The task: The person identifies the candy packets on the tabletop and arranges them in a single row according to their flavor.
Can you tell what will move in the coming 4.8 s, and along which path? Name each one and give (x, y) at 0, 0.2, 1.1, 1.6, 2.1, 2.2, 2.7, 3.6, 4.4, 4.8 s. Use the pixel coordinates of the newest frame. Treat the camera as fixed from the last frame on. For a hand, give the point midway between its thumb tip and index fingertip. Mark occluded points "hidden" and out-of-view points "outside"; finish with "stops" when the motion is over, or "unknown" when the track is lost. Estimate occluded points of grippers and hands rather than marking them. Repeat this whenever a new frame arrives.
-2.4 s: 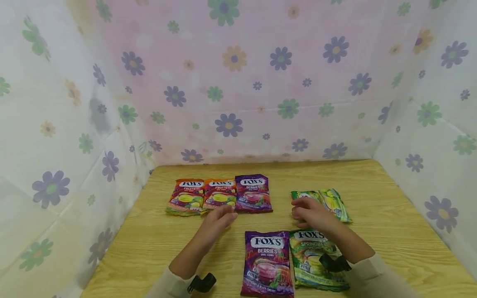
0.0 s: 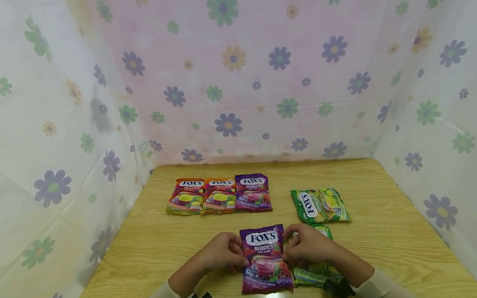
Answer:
purple Fox's berries candy packet: (265, 258) (265, 257) (264, 248) (267, 235) (271, 216) (272, 211) (279, 188) (280, 179) (280, 186) (282, 189)
left hand: (242, 256) (242, 255) (241, 245) (244, 232) (247, 213) (249, 207) (255, 186) (259, 183) (260, 189) (260, 191)
right hand: (279, 247) (277, 245) (276, 235) (279, 221) (283, 206) (285, 202) (291, 184) (291, 180) (289, 186) (290, 187)

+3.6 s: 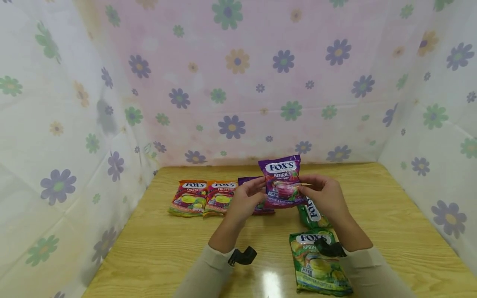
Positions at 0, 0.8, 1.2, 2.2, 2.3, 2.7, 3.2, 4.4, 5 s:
purple Fox's berries candy packet: (283, 181) (283, 189) (285, 192) (285, 197) (285, 197) (286, 198) stops
right hand: (294, 182) (292, 189) (293, 190) (296, 196) (297, 196) (300, 196) (299, 197) (301, 193) (313, 186)

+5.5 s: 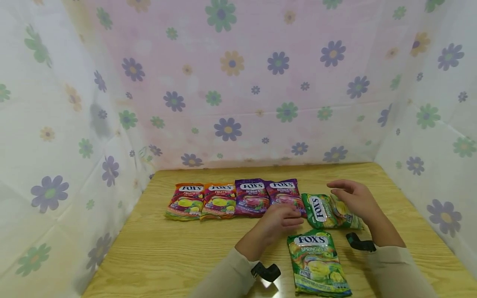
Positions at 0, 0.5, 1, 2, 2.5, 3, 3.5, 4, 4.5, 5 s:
green Fox's spring tea candy packet: (332, 211) (332, 211) (331, 211) (334, 213) (336, 207) (336, 201) (336, 194) (332, 184) (332, 178) (329, 177)
left hand: (291, 208) (297, 213) (299, 212) (310, 211) (309, 200) (307, 194) (306, 186) (305, 179) (305, 175) (303, 176)
right hand: (325, 186) (344, 187) (343, 191) (345, 197) (347, 194) (348, 189) (347, 186) (345, 183) (348, 182) (343, 183)

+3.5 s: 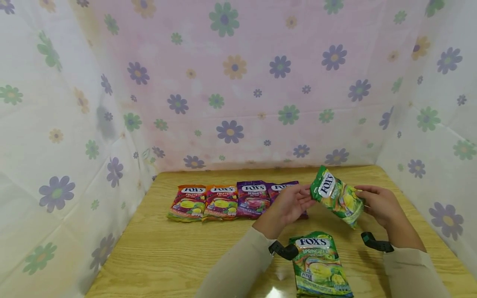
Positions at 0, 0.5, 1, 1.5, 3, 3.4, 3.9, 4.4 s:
green Fox's spring tea candy packet: (337, 195) (333, 186) (333, 179) (330, 179) (320, 193) (319, 196) stops
left hand: (307, 187) (306, 181) (306, 176) (304, 178) (297, 189) (295, 190) stops
right hand: (348, 188) (347, 185) (349, 184) (344, 185) (336, 200) stops

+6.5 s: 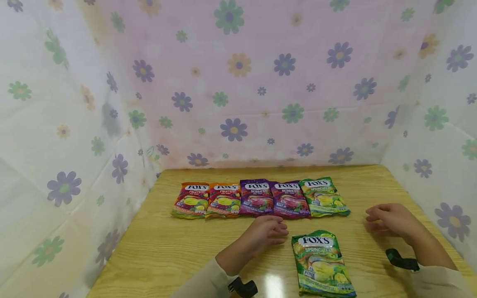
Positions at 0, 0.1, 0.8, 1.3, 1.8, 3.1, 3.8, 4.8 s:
green Fox's spring tea candy packet: (322, 263) (322, 263) (322, 263) (322, 263) (322, 263) (325, 257) (335, 242) (346, 208)
left hand: (277, 224) (275, 227) (272, 244) (287, 250) (291, 251) (294, 247) (304, 233) (316, 200)
right hand: (363, 209) (364, 213) (350, 236) (336, 246) (331, 249) (335, 237) (345, 223) (360, 194)

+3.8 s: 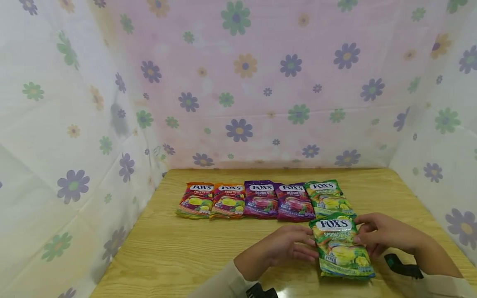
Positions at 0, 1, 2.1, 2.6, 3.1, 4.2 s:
green Fox's spring tea candy packet: (341, 246) (352, 211) (355, 185) (355, 188) (361, 192) (364, 199)
left hand: (309, 235) (321, 202) (328, 182) (327, 180) (333, 182) (337, 185)
right hand: (351, 226) (367, 197) unknown

